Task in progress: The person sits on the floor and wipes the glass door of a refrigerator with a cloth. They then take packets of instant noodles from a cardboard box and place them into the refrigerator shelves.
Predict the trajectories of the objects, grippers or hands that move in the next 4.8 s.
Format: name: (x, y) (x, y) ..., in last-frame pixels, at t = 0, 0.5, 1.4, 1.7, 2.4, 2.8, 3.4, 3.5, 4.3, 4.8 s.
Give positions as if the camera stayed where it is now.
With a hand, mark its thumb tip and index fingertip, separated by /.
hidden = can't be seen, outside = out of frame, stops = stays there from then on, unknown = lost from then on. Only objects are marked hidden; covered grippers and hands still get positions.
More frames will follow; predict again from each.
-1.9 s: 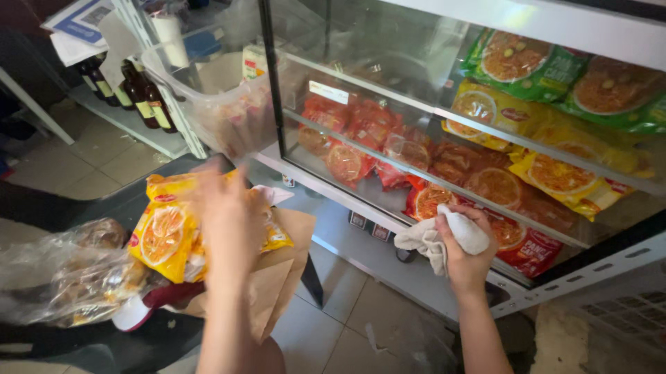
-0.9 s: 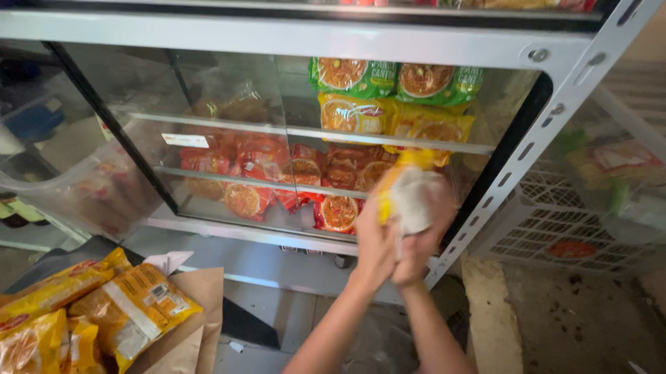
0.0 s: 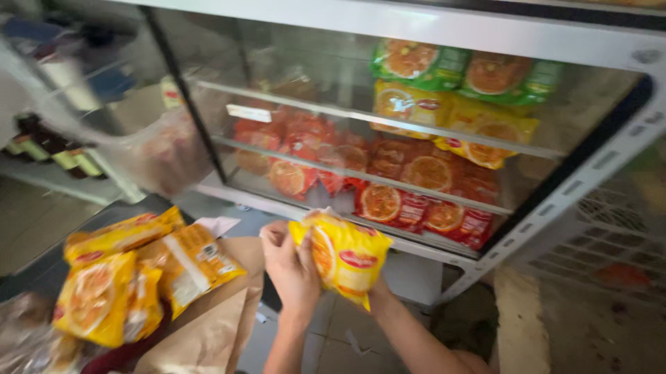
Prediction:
white cloth: (373, 221) (362, 237) (469, 192) (466, 194) (390, 194) (376, 245) (374, 236) (377, 236) (495, 207) (521, 209)
yellow noodle packet: (343, 255) (111, 264) stops
yellow noodle packet: (409, 110) (409, 110) (420, 103) (410, 149) (368, 250) (309, 240) (49, 247) (40, 260) (47, 246) (47, 246)
left hand: (309, 231)/(305, 229) (104, 264)/(31, 267) (413, 112)/(373, 87) (403, 151)/(392, 145) (333, 242)/(340, 226) (267, 233)/(261, 206) (84, 286)/(75, 274) (86, 284)/(68, 281) (445, 173)/(438, 132) (486, 155)/(464, 115)
right hand: (356, 245)/(330, 243) (397, 230)/(364, 230) (494, 193)/(493, 188) (483, 198)/(487, 190) (404, 213)/(396, 206) (383, 247)/(369, 224) (402, 217)/(382, 209) (405, 217)/(384, 208) (530, 225)/(519, 203) (560, 227)/(560, 205)

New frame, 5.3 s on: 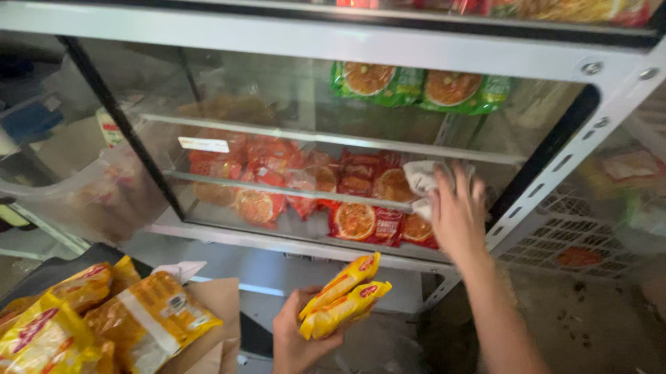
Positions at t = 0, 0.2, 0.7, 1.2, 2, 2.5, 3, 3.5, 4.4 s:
white cloth: (425, 183) (420, 165) (428, 159) (335, 151) (286, 151) (190, 162) (225, 185) (405, 197) (339, 266)
pair of yellow noodle packets: (343, 297) (355, 314) (348, 323) (344, 310) (311, 284) (289, 269) (285, 278) (314, 283) (304, 287)
left hand: (348, 320)/(322, 289) (343, 346)/(328, 308) (335, 351)/(326, 313) (337, 336)/(319, 306) (318, 299)/(303, 272) (296, 297)/(284, 268) (293, 296)/(279, 271) (317, 301)/(307, 283) (316, 301)/(298, 283)
right hand: (432, 197)/(436, 175) (410, 174)/(422, 156) (424, 163)/(433, 155) (344, 166)/(339, 145) (296, 155)/(281, 146) (210, 140)/(199, 134) (250, 184)/(223, 183) (415, 205)/(401, 195) (333, 298)/(344, 264)

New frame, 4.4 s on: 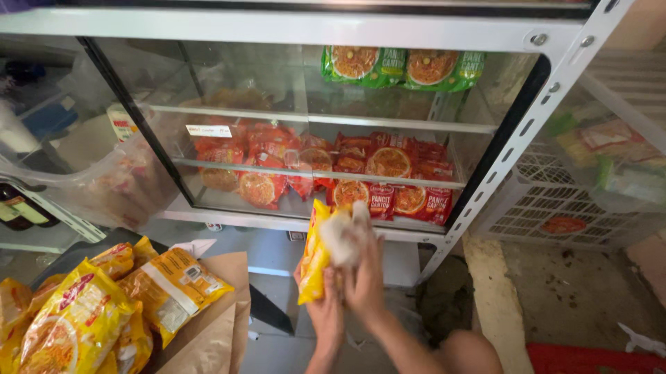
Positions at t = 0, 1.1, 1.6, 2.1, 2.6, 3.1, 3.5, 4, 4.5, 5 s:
white cloth: (346, 234) (389, 265) (391, 244) (353, 292) (334, 282) (349, 247) (368, 242) (369, 236) (436, 248) (392, 272)
yellow noodle packet: (73, 322) (73, 322) (73, 322) (73, 322) (71, 313) (199, 254) (344, 255) (371, 301) (406, 237) (432, 125)
pair of yellow noodle packets: (315, 252) (412, 136) (431, 113) stops
left hand: (325, 270)/(308, 256) (392, 135)/(382, 132) (419, 139)/(390, 114) (281, 295)/(270, 261) (117, 360)/(31, 315) (248, 297)/(179, 255) (358, 265)/(340, 243) (369, 292)/(357, 261) (400, 246)/(385, 228) (442, 148)/(449, 115)
right hand: (341, 262)/(350, 232) (416, 230)/(390, 229) (416, 241)/(393, 229) (352, 289)/(349, 264) (345, 271)/(341, 255) (354, 254)/(359, 230) (358, 257)/(359, 243) (372, 238)/(355, 235) (426, 250)/(435, 239) (391, 266)/(390, 255)

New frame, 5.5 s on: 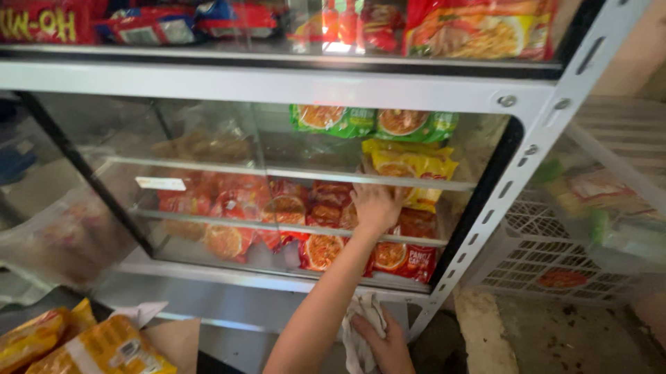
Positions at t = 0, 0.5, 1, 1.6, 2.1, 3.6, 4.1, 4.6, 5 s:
white cloth: (363, 330) (358, 339) (351, 340) (340, 331) (337, 300) (421, 298) (397, 312) (379, 312) (356, 347)
yellow noodle packet: (412, 177) (419, 181) (420, 187) stops
yellow noodle packet: outside outside outside outside (288, 306) (360, 313) (336, 164) (344, 158) (342, 166)
left hand: (403, 184)/(360, 161) (409, 185)/(386, 174) (198, 328)/(177, 295) outside (290, 336)/(276, 306) (352, 316)/(338, 286) (319, 169)/(308, 159) (325, 160)/(300, 137) (179, 368)/(118, 339)
right hand: (358, 322)/(359, 306) (355, 312)/(355, 297) (363, 312)/(360, 297) (351, 314)/(345, 303) (334, 333)/(340, 300) (401, 295)/(416, 274) (387, 304)/(391, 292) (370, 312)/(371, 302) (381, 302)/(365, 304)

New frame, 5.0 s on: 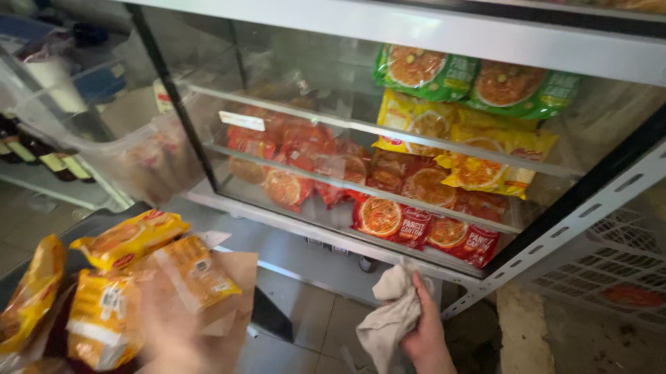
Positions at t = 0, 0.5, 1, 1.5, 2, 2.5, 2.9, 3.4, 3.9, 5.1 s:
white cloth: (389, 314) (363, 306) (374, 297) (391, 306) (403, 333) (372, 336) (356, 331) (423, 291) (409, 303) (353, 294)
yellow noodle packet: (104, 317) (135, 316) (102, 335) (369, 321) (354, 305) (342, 309) (330, 278) (399, 183) (406, 147) (402, 147)
yellow noodle packet: (195, 272) (195, 272) (195, 272) (195, 272) (195, 272) (195, 272) (195, 272) (195, 272) (195, 272) (240, 276)
left hand: (238, 302)/(191, 268) (151, 321)/(101, 310) (147, 333)/(72, 330) (374, 342)/(348, 302) (329, 297)/(328, 277) (314, 281)/(303, 260) (311, 259)/(291, 247) (372, 209)/(368, 189) (391, 145)/(362, 122) (241, 306)/(229, 266)
right hand: (419, 276)/(402, 275) (377, 294)/(358, 289) (397, 280)/(375, 273) (374, 285)/(353, 274) (383, 292)/(358, 277) (355, 300)/(347, 283) (362, 301)/(373, 272) (444, 267)/(447, 259) (420, 269)/(416, 261) (366, 293)/(374, 271)

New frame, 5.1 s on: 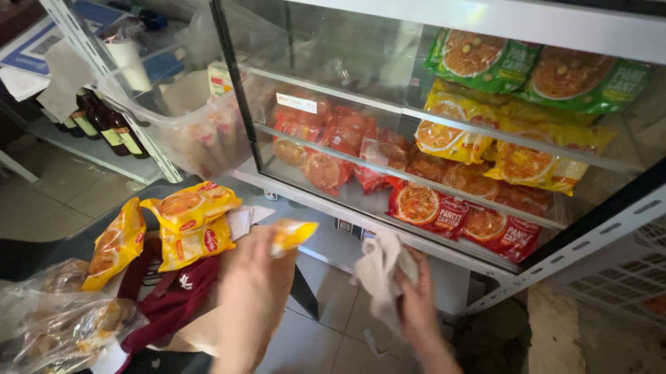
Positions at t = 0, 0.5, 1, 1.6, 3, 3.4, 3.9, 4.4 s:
white cloth: (383, 272) (415, 261) (388, 314) (372, 278) (382, 282) (383, 273) (399, 279) (443, 250)
yellow noodle packet: (286, 239) (392, 285) (428, 208) (537, 171) (534, 178) stops
yellow noodle packet: (191, 205) (191, 205) (191, 205) (191, 205) (216, 208) (326, 239) (370, 243) (413, 276)
left hand: (283, 266)/(274, 230) (363, 286)/(361, 269) (392, 195)/(385, 183) (514, 174)/(489, 150) (229, 229)/(197, 206) (319, 275)/(325, 243) (383, 301)/(364, 242) (395, 314)/(396, 276)
right hand: (397, 272)/(405, 253) (430, 265)/(402, 262) (403, 286)/(389, 277) (403, 293)/(387, 288) (377, 283)/(384, 251) (401, 276)/(383, 258) (400, 285)/(407, 257) (429, 267)/(422, 258)

